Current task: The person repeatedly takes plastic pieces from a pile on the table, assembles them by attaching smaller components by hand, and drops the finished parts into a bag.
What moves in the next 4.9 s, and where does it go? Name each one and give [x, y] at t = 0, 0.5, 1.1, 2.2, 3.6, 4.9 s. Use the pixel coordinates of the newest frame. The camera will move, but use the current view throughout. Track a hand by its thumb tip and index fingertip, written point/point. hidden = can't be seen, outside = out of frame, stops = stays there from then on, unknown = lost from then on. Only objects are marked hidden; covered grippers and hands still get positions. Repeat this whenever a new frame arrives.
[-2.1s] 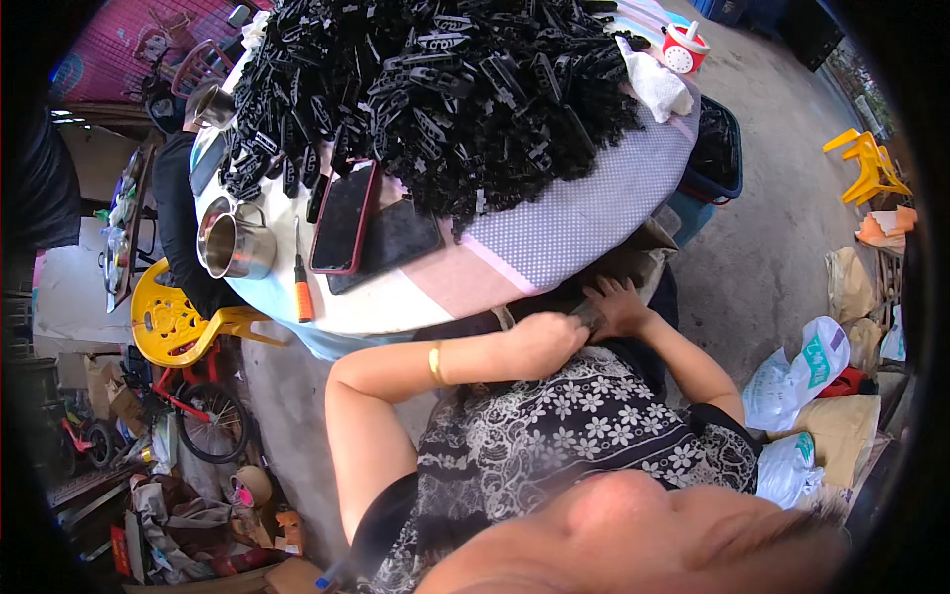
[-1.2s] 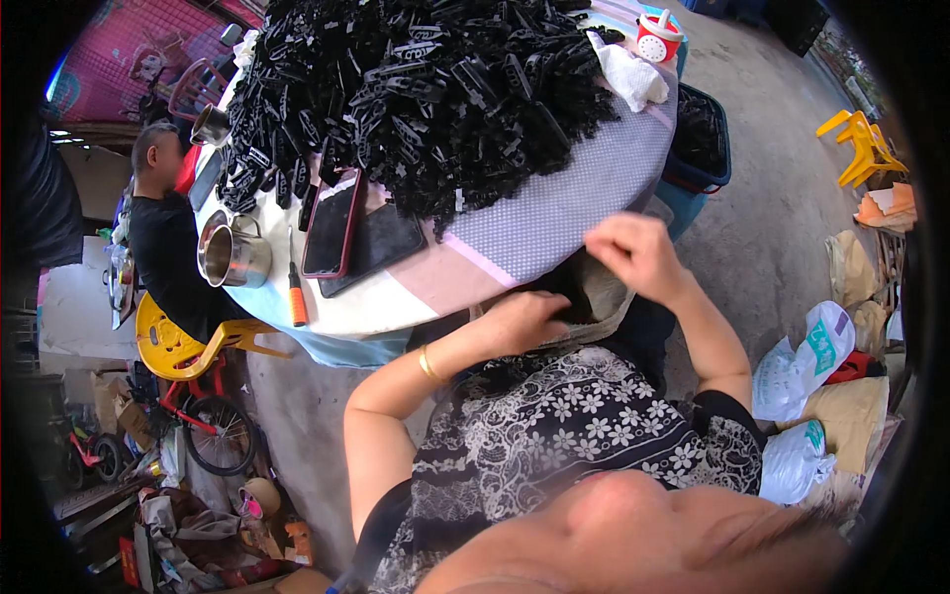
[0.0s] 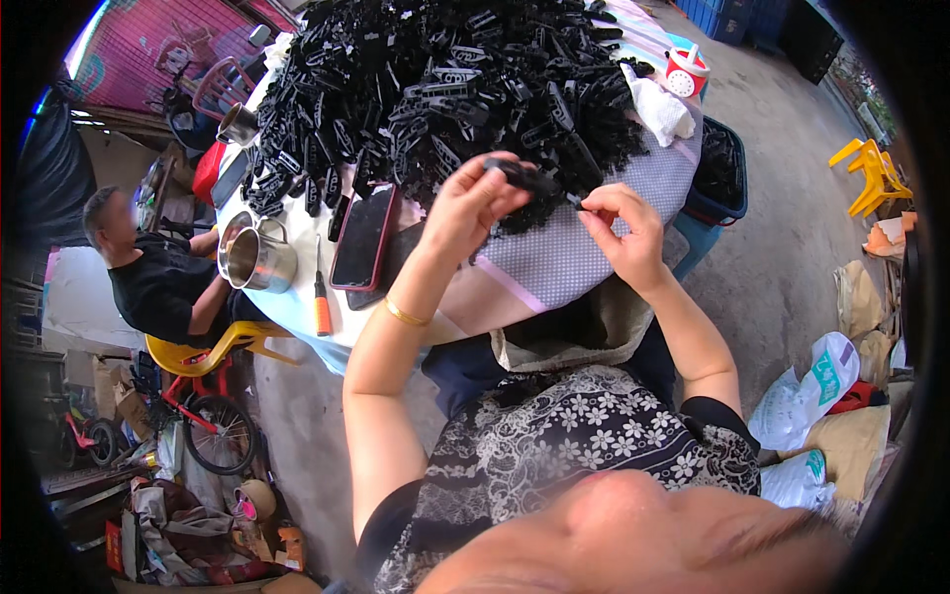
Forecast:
black oblong plastic piece: [520, 175] [543, 205] [546, 253] hidden hidden hidden
black oblong plastic piece: hidden hidden hidden [438, 134] [523, 190] hidden
left hand: [494, 170]/[512, 155] [545, 218]/[549, 191] [553, 221]/[566, 234] [441, 162]/[454, 141] [525, 203]/[517, 170] [424, 151]/[409, 137]
right hand: [586, 212]/[589, 207] [575, 217]/[574, 211] [580, 250]/[570, 239] [595, 279]/[598, 259] [550, 199]/[553, 192] [603, 235]/[606, 225]

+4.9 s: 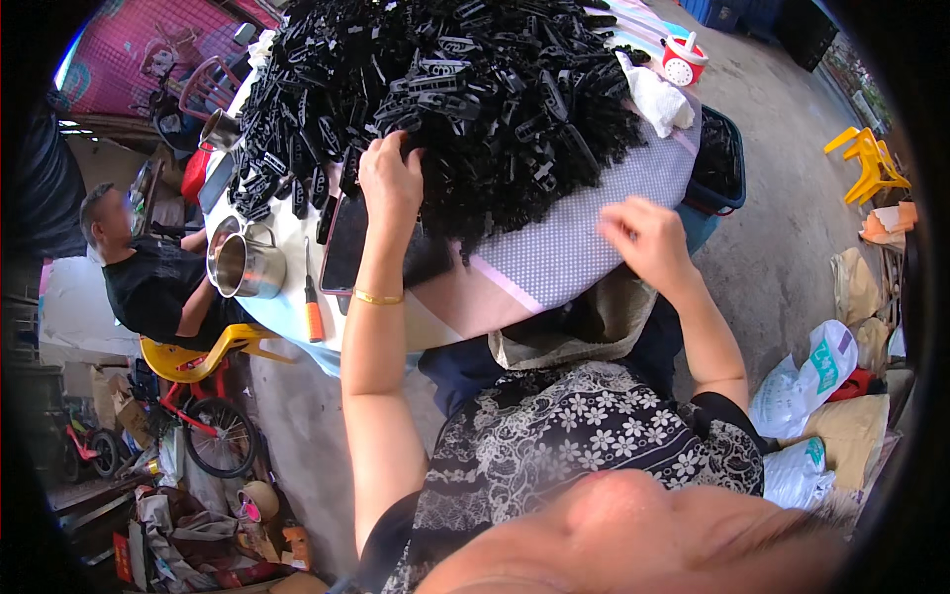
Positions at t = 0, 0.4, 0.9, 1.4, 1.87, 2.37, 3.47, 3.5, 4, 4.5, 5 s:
black oblong plastic piece: [407, 144] [463, 147] [549, 203] [549, 220] [546, 251] [570, 260] hidden hidden hidden hidden hidden
black oblong plastic piece: hidden hidden hidden hidden hidden hidden [424, 141] [431, 141] [547, 210] [539, 212] [552, 230]
left hand: [414, 148]/[399, 133] [428, 149]/[454, 148] [538, 205]/[562, 190] [535, 211]/[560, 218] [544, 229]/[565, 240] [564, 280]/[577, 240] [400, 137]/[404, 120] [403, 137]/[410, 119] [540, 217]/[543, 189] [524, 189]/[546, 179] [550, 234]/[561, 227]
right hand: [601, 231]/[604, 220] [604, 189]/[610, 184] [573, 212]/[575, 207] [584, 223]/[579, 217] [588, 245]/[574, 237] [581, 271]/[577, 237] [591, 185]/[596, 176] [589, 184]/[594, 174] [582, 191]/[581, 184] [575, 216]/[572, 209] [578, 240]/[565, 232]

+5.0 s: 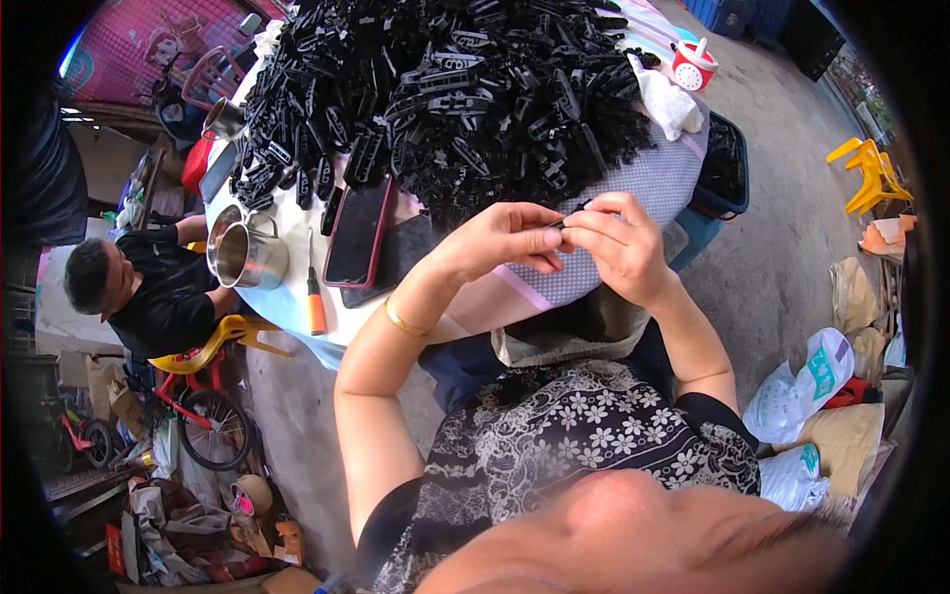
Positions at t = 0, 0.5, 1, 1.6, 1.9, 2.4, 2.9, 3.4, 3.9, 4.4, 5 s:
black oblong plastic piece: [560, 227] [577, 253] hidden hidden hidden hidden hidden hidden hidden hidden hidden
black oblong plastic piece: [592, 146] [592, 146] [602, 147] [562, 213] [567, 222] [565, 215] [553, 218] [558, 242] [587, 256] hidden hidden
small black plastic clip: hidden [581, 208] [581, 208] [579, 204] [581, 209] [575, 229] [581, 221] hidden hidden hidden hidden
left hand: [558, 231]/[568, 225] [564, 275]/[579, 240] [581, 262]/[587, 226] [556, 222]/[562, 196] [565, 235]/[564, 207] [563, 232]/[564, 204] [546, 205]/[557, 195] [560, 228]/[570, 236] [568, 274]/[577, 242] [550, 142]/[535, 124] [524, 118]/[516, 106]
right hand: [585, 238]/[573, 230] [592, 264]/[585, 235] [613, 165]/[611, 149] [591, 216]/[590, 202] [592, 220]/[601, 207] [587, 232]/[587, 225] [601, 231]/[604, 220] [598, 248]/[587, 239] [591, 275]/[593, 247] [589, 235]/[591, 218] [579, 189]/[585, 174]

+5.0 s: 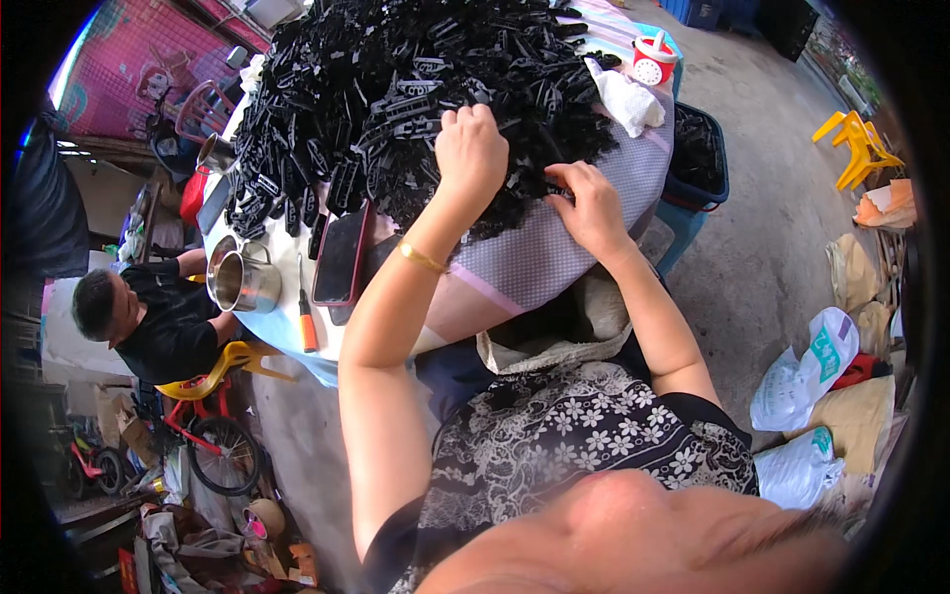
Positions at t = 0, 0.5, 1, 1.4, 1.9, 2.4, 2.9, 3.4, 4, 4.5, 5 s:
black oblong plastic piece: hidden [530, 210] [535, 222] [531, 227] [577, 273] hidden hidden hidden hidden hidden hidden
black oblong plastic piece: hidden hidden hidden hidden hidden [411, 145] [534, 223] [527, 219] [526, 224] [526, 242] [544, 246]
left hand: [492, 133]/[484, 122] [526, 227]/[524, 212] [533, 234]/[533, 203] [537, 235]/[535, 201] [536, 245]/[537, 196] [419, 154]/[408, 134] [524, 229]/[531, 205] [530, 232]/[532, 207] [516, 201]/[536, 201] [529, 219]/[543, 226] [543, 263]/[549, 227]
right hand: [551, 196]/[555, 180] [560, 206]/[577, 193] [562, 230]/[563, 223] [563, 240]/[557, 231] [581, 289]/[576, 264] [559, 200]/[562, 188] [576, 198]/[576, 189] [559, 229]/[555, 221] [557, 234]/[551, 228] [568, 240]/[551, 228] [560, 255]/[561, 226]

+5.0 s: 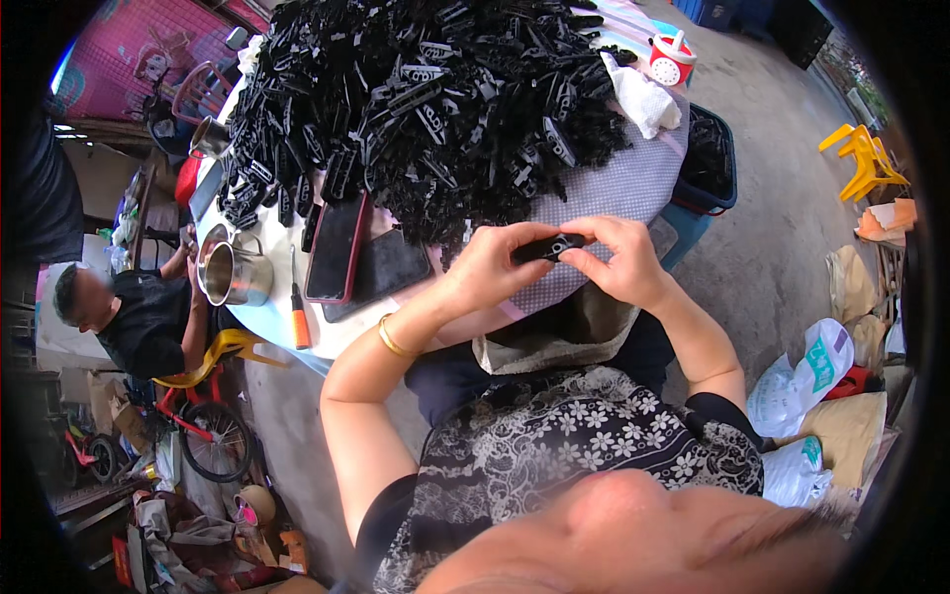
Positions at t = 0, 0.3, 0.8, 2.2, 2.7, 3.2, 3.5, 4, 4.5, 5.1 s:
black oblong plastic piece: [560, 141] [560, 141] [535, 225] [537, 228] [532, 224] [572, 262] hidden hidden hidden hidden
black oblong plastic piece: hidden hidden hidden hidden hidden hidden [421, 113] [404, 122] [532, 225] [536, 222]
left hand: [547, 266]/[555, 228] [556, 337]/[589, 312] [543, 237]/[543, 187] [547, 241]/[550, 212] [544, 235]/[544, 213] [553, 257]/[556, 217] [450, 119]/[403, 100] [421, 132]/[378, 104] [532, 235]/[541, 206] [536, 228]/[544, 200]
right hand: [566, 258]/[568, 227] [573, 160]/[583, 141] [568, 237]/[564, 238] [571, 246]/[563, 234] [569, 241]/[559, 231] [579, 274]/[580, 251] [586, 314]/[585, 300] [601, 165]/[605, 154] [570, 232]/[570, 223] [567, 233]/[565, 221]

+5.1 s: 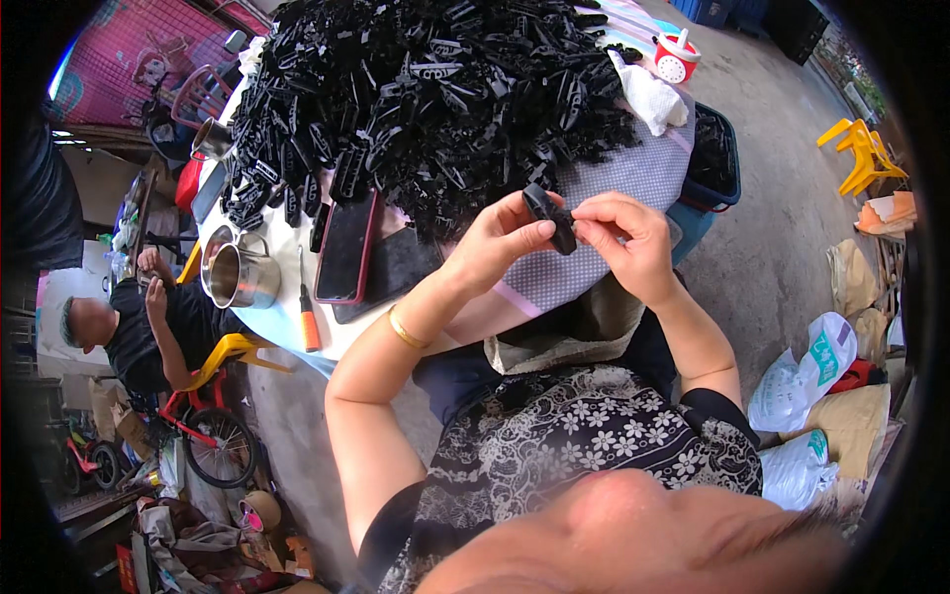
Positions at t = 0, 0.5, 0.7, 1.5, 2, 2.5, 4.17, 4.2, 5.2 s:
black oblong plastic piece: [549, 218] [546, 248] [545, 247] [601, 274] hidden hidden hidden hidden hidden
black oblong plastic piece: hidden hidden hidden hidden [395, 138] [555, 229] hidden hidden hidden
black oblong plastic piece: hidden hidden hidden hidden hidden hidden [397, 145] [396, 145] [550, 214]
left hand: [550, 225]/[557, 196] [548, 218]/[561, 226] [550, 225]/[561, 236] [561, 273]/[574, 234] [398, 149]/[380, 139] [551, 245]/[557, 221] [402, 149]/[384, 141] [404, 150]/[386, 143] [544, 217]/[547, 200]
right hand: [581, 229]/[579, 217] [582, 245]/[570, 236] [586, 248]/[572, 238] [596, 289]/[598, 261] [609, 180]/[611, 172] [594, 203]/[600, 192] [597, 225]/[599, 211] [597, 194]/[598, 180] [583, 223]/[578, 215]

